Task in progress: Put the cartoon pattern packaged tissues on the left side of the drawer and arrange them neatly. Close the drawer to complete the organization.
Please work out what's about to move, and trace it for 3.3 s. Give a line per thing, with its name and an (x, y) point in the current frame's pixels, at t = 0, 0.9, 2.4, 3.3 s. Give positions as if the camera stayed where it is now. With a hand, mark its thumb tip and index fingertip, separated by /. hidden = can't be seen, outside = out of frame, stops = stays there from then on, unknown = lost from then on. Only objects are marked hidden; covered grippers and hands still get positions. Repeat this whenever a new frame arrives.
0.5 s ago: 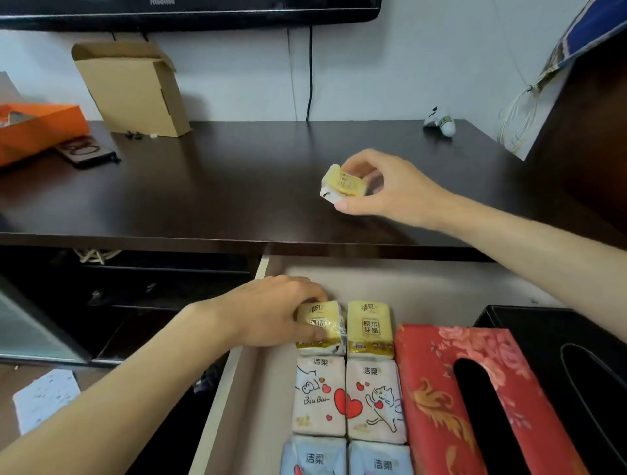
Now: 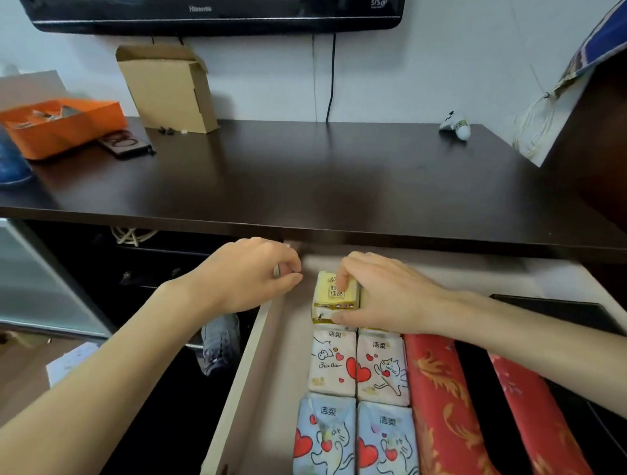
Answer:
yellow tissue pack: (334, 291) (348, 323) hidden hidden
dark wooden drawer with silver trim: (431, 372) (431, 372) (422, 314) (407, 293)
left hand: (301, 272)/(300, 274) outside (315, 350)/(262, 315) (332, 293)/(313, 251)
right hand: (331, 319)/(343, 290) outside (546, 367)/outside (485, 305)/(519, 269)

